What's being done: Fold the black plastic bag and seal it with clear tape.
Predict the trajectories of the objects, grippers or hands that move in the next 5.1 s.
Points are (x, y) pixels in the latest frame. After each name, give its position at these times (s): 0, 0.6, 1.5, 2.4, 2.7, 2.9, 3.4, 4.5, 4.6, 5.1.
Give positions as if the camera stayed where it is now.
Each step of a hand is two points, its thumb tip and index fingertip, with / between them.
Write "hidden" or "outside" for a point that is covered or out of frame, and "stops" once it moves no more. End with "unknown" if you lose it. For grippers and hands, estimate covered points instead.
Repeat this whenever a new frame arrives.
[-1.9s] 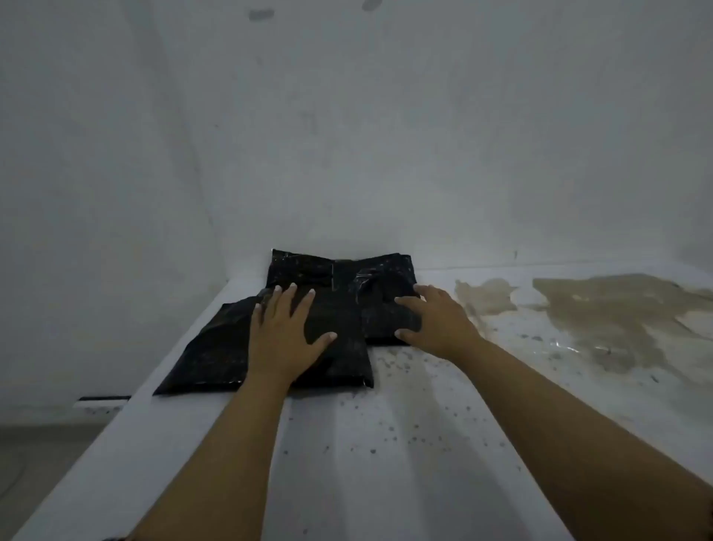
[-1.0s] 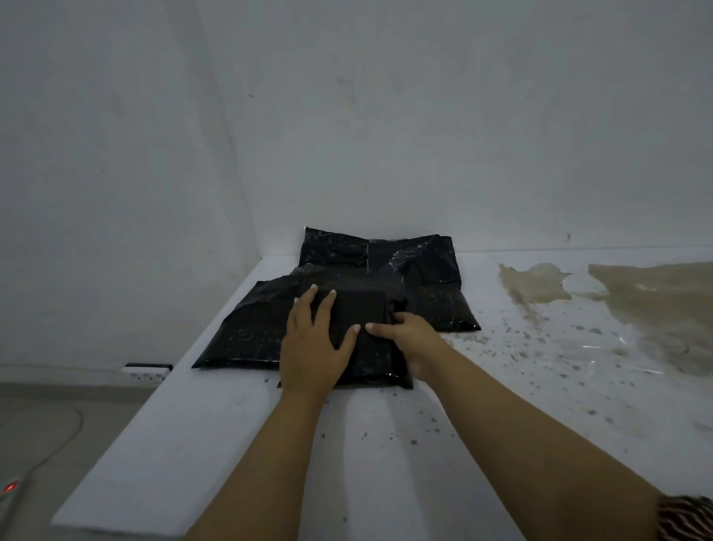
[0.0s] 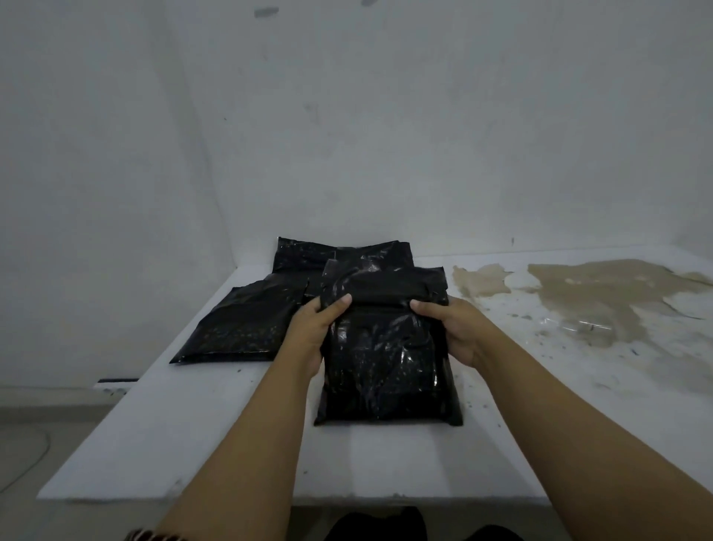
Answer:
black plastic bag: (384, 346) (383, 337) (384, 340) (387, 335) (388, 334) (389, 333) (391, 333) (382, 344) (385, 346) (386, 354)
left hand: (351, 299)/(352, 296) (346, 272)/(345, 268) (348, 267)/(344, 252) (333, 242)/(336, 244) (352, 262)/(352, 252) (346, 258)/(346, 254) (356, 275)/(355, 269) (352, 315)/(349, 305) (352, 324)/(348, 309) (356, 329)/(352, 316)
right hand: (410, 307)/(406, 304) (418, 255)/(413, 262) (424, 257)/(417, 251) (400, 250)/(396, 249) (388, 252)/(386, 245) (388, 247)/(388, 245) (390, 246)/(392, 241) (415, 311)/(414, 304) (416, 316)/(413, 307) (396, 289)/(402, 276)

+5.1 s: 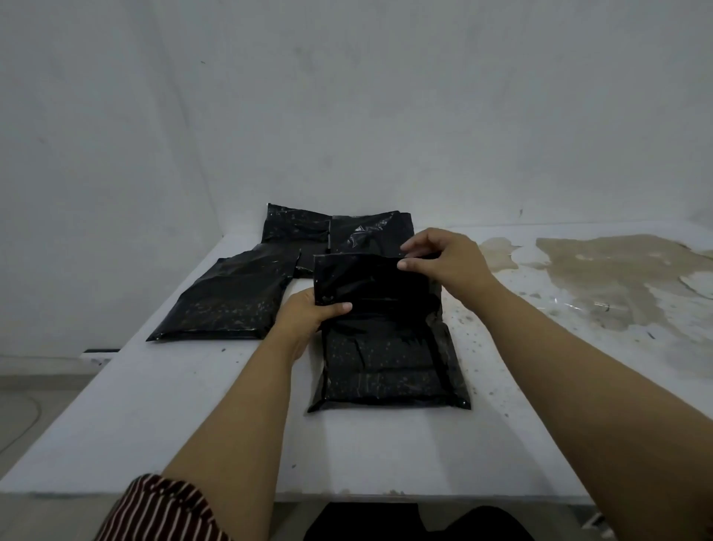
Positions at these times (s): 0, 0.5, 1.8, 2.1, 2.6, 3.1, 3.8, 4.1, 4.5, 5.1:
black plastic bag: (384, 335) (383, 343) (374, 366) (377, 367) (379, 352) stops
left hand: (352, 307)/(348, 292) (349, 314)/(346, 297) (329, 298)/(324, 319) (333, 329)/(341, 321) (336, 322)/(342, 308) (328, 337)/(336, 318) (396, 351)/(392, 318) (413, 392)/(396, 320) (441, 395)/(420, 323) (447, 389)/(424, 323)
right hand: (397, 264)/(404, 249) (393, 284)/(392, 281) (385, 335)/(356, 326) (387, 339)/(358, 328) (359, 398)/(360, 322) (361, 396)/(353, 333) (413, 332)/(408, 324) (416, 329)/(432, 320) (421, 331)/(434, 320) (495, 329)/(481, 314)

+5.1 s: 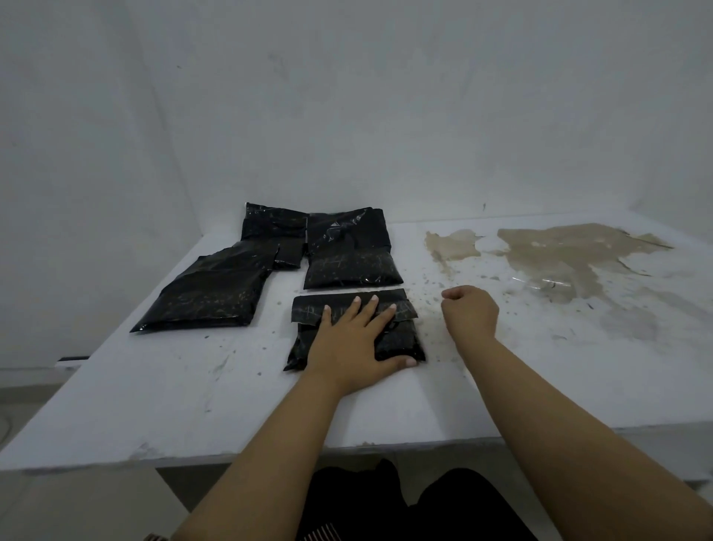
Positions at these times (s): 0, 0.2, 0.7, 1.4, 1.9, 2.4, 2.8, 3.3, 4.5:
strip of clear tape: hidden hidden hidden hidden (447, 311) (447, 313) (444, 306) (428, 292) (373, 278)
left hand: (413, 356)/(393, 302) (420, 350)/(398, 297) (418, 349)/(405, 298) (417, 348)/(403, 300) (416, 348)/(403, 301) (415, 337)/(403, 303) (402, 315)/(404, 307) (383, 287)/(383, 278) (336, 242)/(338, 255)
right hand: (456, 305)/(444, 293) (472, 302)/(468, 290) (465, 292)/(474, 302) (464, 298)/(464, 307) (448, 277)/(457, 296) (452, 283)/(457, 286) (449, 273)/(450, 276) (437, 247)/(441, 251) (389, 289)/(389, 288)

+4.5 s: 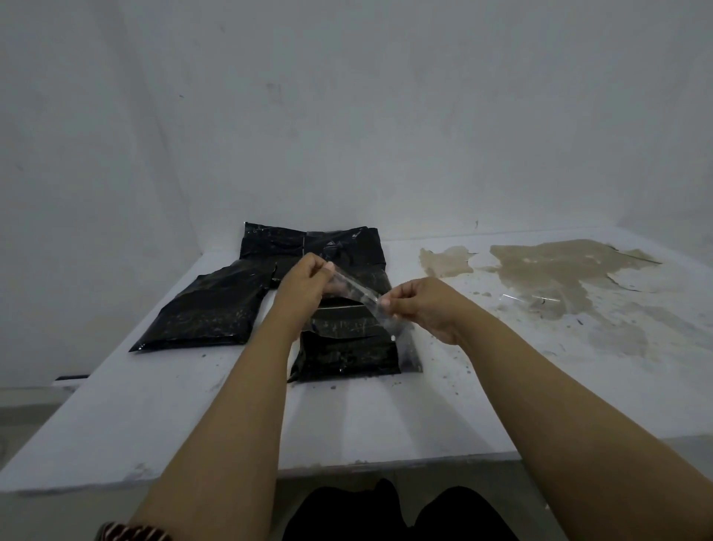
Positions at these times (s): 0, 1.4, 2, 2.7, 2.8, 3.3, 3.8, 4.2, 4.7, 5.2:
strip of clear tape: (365, 297) (333, 282) (347, 305) (344, 309) (344, 314) (344, 313) (352, 319) (353, 326) (356, 334) (355, 336)
left hand: (329, 262)/(332, 275) (257, 254)/(257, 270) (271, 299)/(273, 308) (266, 301)/(268, 311) (268, 302)/(270, 312) (267, 301)/(269, 313) (273, 318)/(275, 328) (276, 325)/(277, 339) (276, 337)/(274, 349) (274, 345)/(249, 338)
right hand: (381, 308)/(381, 307) (407, 297)/(403, 295) (416, 294)/(416, 305) (412, 290)/(416, 299) (411, 297)/(413, 304) (417, 296)/(420, 305) (422, 298)/(432, 317) (422, 305)/(431, 319) (419, 318)/(429, 332) (418, 321)/(428, 335)

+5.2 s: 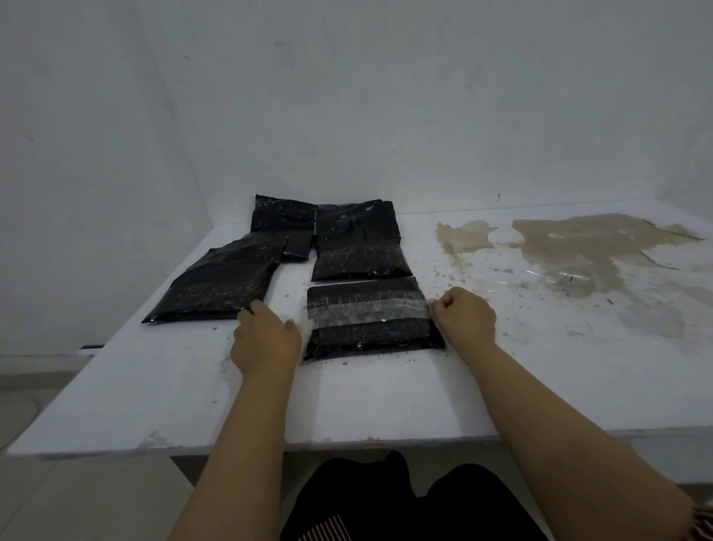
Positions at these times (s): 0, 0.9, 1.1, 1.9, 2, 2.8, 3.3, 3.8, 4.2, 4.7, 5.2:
black plastic bag: (370, 319) (372, 316) (369, 317) (360, 289) (358, 287) (357, 290) (361, 292) (368, 273) stops
strip of clear tape: (368, 312) (384, 309) (375, 311) (369, 289) (368, 286) (366, 291) (374, 292) (372, 279) stops
left hand: (284, 320)/(259, 312) (367, 297)/(344, 269) (401, 274)/(380, 269) (400, 243)/(369, 254) (398, 240)/(366, 251) (401, 244)/(367, 251) (381, 245)/(369, 222) (343, 271)/(302, 251) (334, 274)/(327, 263) (372, 278)/(324, 267) (339, 263)/(329, 268)
right hand: (434, 297)/(444, 312) (436, 295)/(447, 310) (435, 295)/(445, 309) (455, 278)/(445, 275) (439, 279)/(429, 275) (414, 286)/(416, 294) (404, 285)/(394, 287) (406, 271)/(397, 271) (411, 271)/(401, 269) (375, 282)/(396, 266) (386, 277)/(394, 267)

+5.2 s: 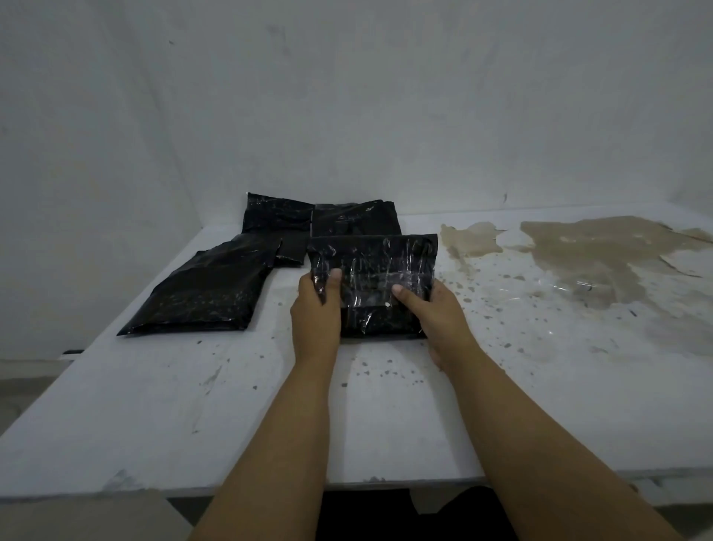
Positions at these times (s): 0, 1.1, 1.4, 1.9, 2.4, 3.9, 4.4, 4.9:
black plastic bag: (373, 286) (372, 285) (376, 285) (382, 278) (428, 257) (519, 212) (519, 212) (514, 218)
strip of clear tape: (373, 289) (373, 288) (378, 289) (386, 278) (430, 254) (520, 208) (520, 209) (515, 214)
left hand: (338, 270)/(327, 275) (311, 272)/(323, 280) (335, 274)/(335, 296) (367, 276)/(342, 281) (364, 239)/(379, 262) (463, 248)/(451, 236) (468, 265)/(452, 242) (446, 291)/(441, 289)
right hand: (390, 286)/(398, 275) (427, 277)/(429, 299) (433, 276)/(420, 281) (447, 264)/(428, 283) (438, 283)/(442, 280) (515, 236)/(512, 220) (496, 228)/(501, 214) (482, 245)/(482, 232)

